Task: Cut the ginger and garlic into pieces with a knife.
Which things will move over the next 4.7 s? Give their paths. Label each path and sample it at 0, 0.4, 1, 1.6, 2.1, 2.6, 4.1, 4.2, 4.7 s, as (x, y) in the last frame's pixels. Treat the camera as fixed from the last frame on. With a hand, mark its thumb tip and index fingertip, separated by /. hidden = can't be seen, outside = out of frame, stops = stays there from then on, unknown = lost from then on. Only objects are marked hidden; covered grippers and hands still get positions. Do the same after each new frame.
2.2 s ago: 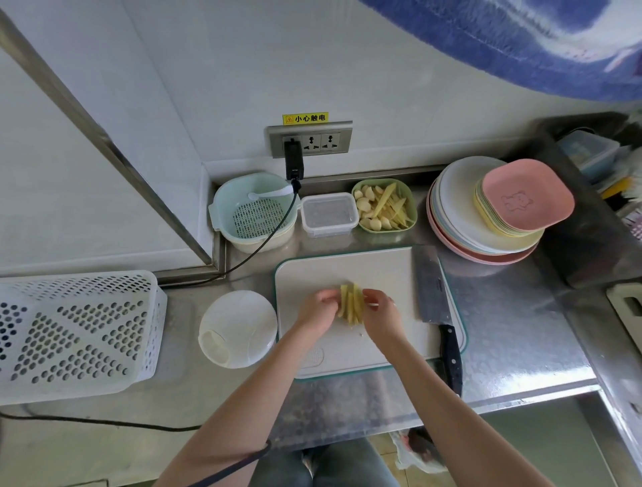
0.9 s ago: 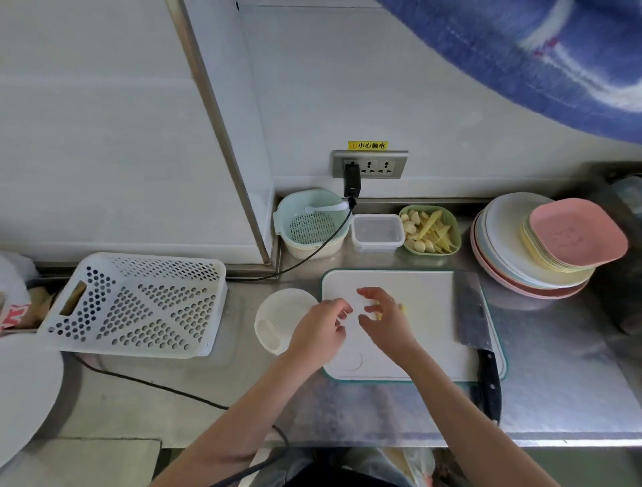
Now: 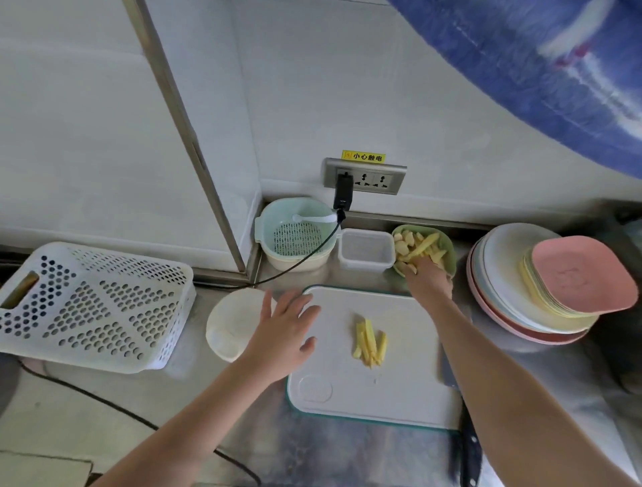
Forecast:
black-handled kitchen cleaver: (463, 410) (463, 410) (463, 410) (463, 410) (463, 410) (463, 410) (445, 417) (435, 412) (437, 397)
bunch of yellow ginger strips: (369, 343) (369, 343) (369, 343) (369, 343) (369, 343) (336, 327) stops
peeled garlic cloves: (406, 266) (400, 273) (407, 275) (371, 352) (363, 381) (356, 385) (404, 392) stops
left hand: (304, 349)/(309, 317) (311, 335)/(316, 311) (333, 323)/(339, 303) (362, 341)/(354, 338) (365, 397)/(369, 370) (362, 386)/(365, 365) (394, 397)/(397, 381) (395, 396)/(398, 373) (399, 397)/(401, 378)
right hand: (408, 267)/(415, 266) (393, 274)/(398, 272) (403, 278)/(407, 272) (375, 358)/(383, 357) (391, 388)/(394, 376) (342, 335)/(345, 311) (430, 443)/(430, 452) (419, 439)/(420, 446) (429, 425)/(429, 439)

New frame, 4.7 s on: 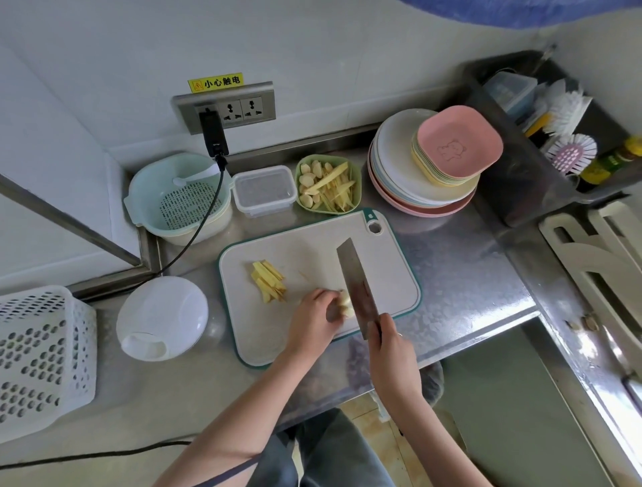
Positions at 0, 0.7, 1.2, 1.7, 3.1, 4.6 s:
black-handled kitchen cleaver: (362, 303) (355, 293) (364, 292) (357, 292) (351, 290) (339, 284)
left hand: (344, 313)/(341, 296) (344, 310)/(339, 300) (346, 308)/(337, 297) (342, 308)/(338, 301) (325, 314)/(324, 303) (327, 307)/(327, 296)
right hand: (372, 324)/(375, 334) (364, 309)/(369, 321) (373, 311)/(379, 322) (364, 311)/(372, 320) (364, 312)/(367, 320) (355, 315)/(357, 319)

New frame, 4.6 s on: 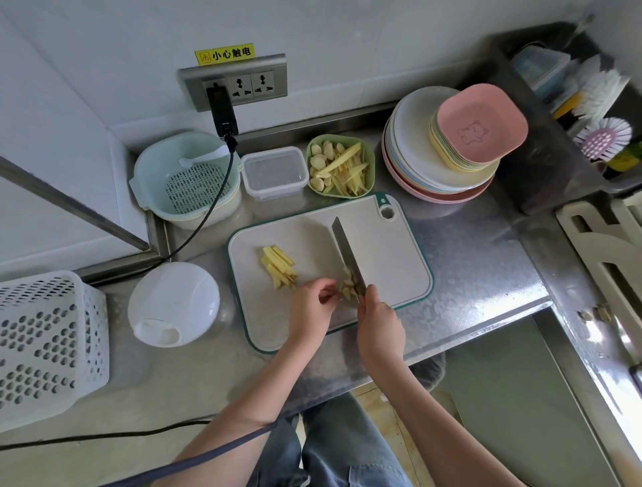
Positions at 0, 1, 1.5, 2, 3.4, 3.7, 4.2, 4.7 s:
black-handled kitchen cleaver: (354, 273) (359, 282) (403, 279) (359, 268) (363, 282) (317, 283) (311, 286) (295, 250)
bunch of yellow ginger strips: (279, 266) (279, 266) (279, 266) (279, 266) (305, 282) (299, 291) (317, 281) (317, 281)
peeled garlic cloves: (347, 288) (340, 281) (355, 290) (331, 280) (327, 251) stops
left hand: (339, 294)/(339, 284) (348, 282)/(336, 260) (325, 307)/(338, 283) (340, 302)/(324, 266) (302, 295)/(296, 275) (293, 304)/(272, 272) (300, 247)/(289, 258) (293, 263)/(288, 257)
right hand: (367, 303)/(369, 308) (365, 302)/(368, 317) (409, 295)/(406, 311) (364, 286)/(364, 297) (371, 290)/(371, 300) (324, 292)/(330, 303) (323, 317)/(320, 297) (319, 306)/(316, 291)

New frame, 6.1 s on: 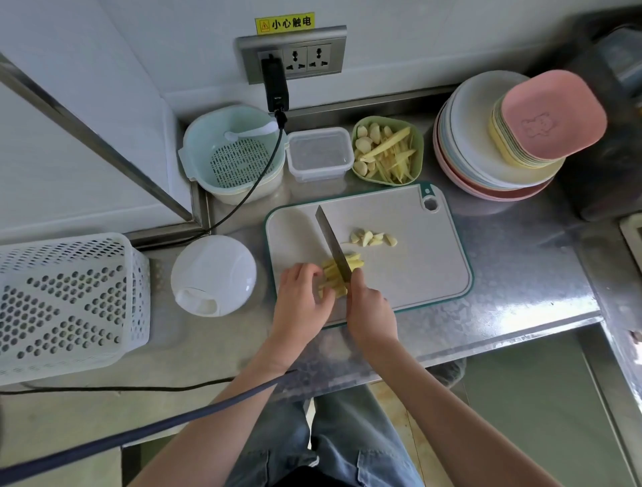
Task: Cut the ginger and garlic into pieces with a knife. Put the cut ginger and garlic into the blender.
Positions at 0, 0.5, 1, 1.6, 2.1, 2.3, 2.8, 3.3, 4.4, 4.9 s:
black-handled kitchen cleaver: (342, 264) (329, 227) (326, 229) (392, 254) (447, 251) (443, 246) (456, 263) stops
bunch of yellow ginger strips: (339, 272) (356, 260) (356, 260) (340, 271) (344, 265) (339, 258) stops
round white pull-cord blender lid: (213, 275) (213, 275) (213, 275) (213, 275) (213, 275) (213, 275) (228, 267) (217, 256) (499, 265) (521, 268)
clear blender bowl with blades: hidden hidden hidden hidden hidden hidden (244, 289) (222, 289) (323, 274) (392, 238)
left hand: (330, 285)/(322, 279) (335, 241)/(321, 240) (334, 240)/(320, 239) (336, 287)/(321, 252) (330, 269)/(324, 261) (335, 250)/(325, 257) (205, 249)/(201, 231) (175, 256)/(200, 251) (288, 239)/(330, 246) (368, 220)/(382, 229)
right hand: (355, 292)/(352, 284) (356, 292)/(350, 273) (354, 291)/(347, 272) (393, 266)/(397, 280) (453, 248)/(464, 260) (450, 248)/(465, 256) (232, 305)/(239, 229) (190, 288)/(217, 209) (511, 239)/(505, 228) (493, 272)/(537, 246)

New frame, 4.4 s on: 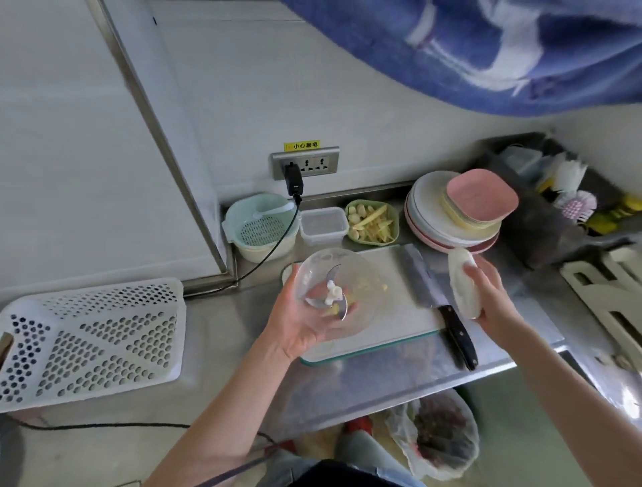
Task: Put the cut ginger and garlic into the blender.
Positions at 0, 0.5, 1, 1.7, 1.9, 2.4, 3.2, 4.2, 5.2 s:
black-handled kitchen cleaver: (434, 299) (434, 299) (434, 299) (434, 299) (434, 299) (434, 299) (434, 299) (431, 292) (377, 311)
peeled garlic cloves: (376, 287) (376, 287) (376, 287) (376, 287) (376, 287) (376, 287) (376, 287) (376, 287) (352, 283)
round white pull-cord blender lid: (463, 283) (490, 302) (497, 309) stops
clear blender bowl with blades: (336, 293) (370, 277) (470, 273) outside outside outside (349, 294) (273, 322) (273, 322)
left hand: (313, 262)/(341, 271) (366, 253)/(376, 264) (493, 223)/(490, 247) outside outside outside (372, 283)/(365, 279) (366, 342)/(366, 336) (358, 292)/(343, 279)
right hand: (465, 260)/(462, 259) (469, 306)/(498, 283) (513, 241)/(499, 226) outside outside outside (406, 261)/(406, 265) (449, 312)/(463, 307) (382, 333)/(386, 332)

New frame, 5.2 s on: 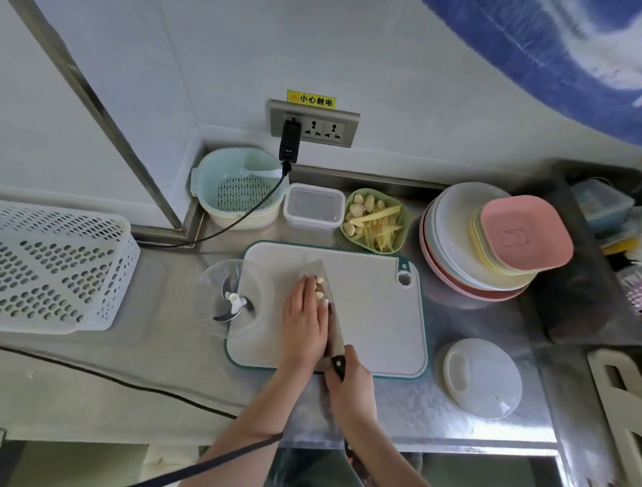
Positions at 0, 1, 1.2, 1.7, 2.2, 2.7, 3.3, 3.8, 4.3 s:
black-handled kitchen cleaver: (333, 333) (261, 307) (264, 302) (312, 291) (360, 300) (368, 326) (377, 327) (379, 325) (289, 292)
bunch of yellow ginger strips: (304, 305) (304, 305) (304, 305) (304, 305) (265, 276) (260, 279) (260, 279) (262, 280) hidden
peeled garlic cloves: (320, 289) hidden hidden (233, 315) (264, 293) (274, 288) (274, 288) (277, 288) hidden
clear blender bowl with blades: (234, 298) (234, 298) (234, 298) (242, 294) (270, 274) (267, 276) (267, 276) (267, 275) (300, 286)
left hand: (322, 302)/(311, 280) (242, 269)/(242, 240) (245, 270)/(245, 261) (191, 287)/(190, 267) (227, 264)/(228, 246) (300, 318)/(311, 285) (293, 348)/(308, 340) (230, 276)/(231, 262) (272, 300)/(278, 327)
right hand: (330, 361)/(333, 362) (258, 342)/(254, 336) (263, 340)/(259, 334) (313, 329)/(310, 326) (361, 335)/(360, 333) (370, 356)/(374, 360) (379, 353)/(384, 349) (389, 356)/(397, 341) (289, 324)/(309, 301)

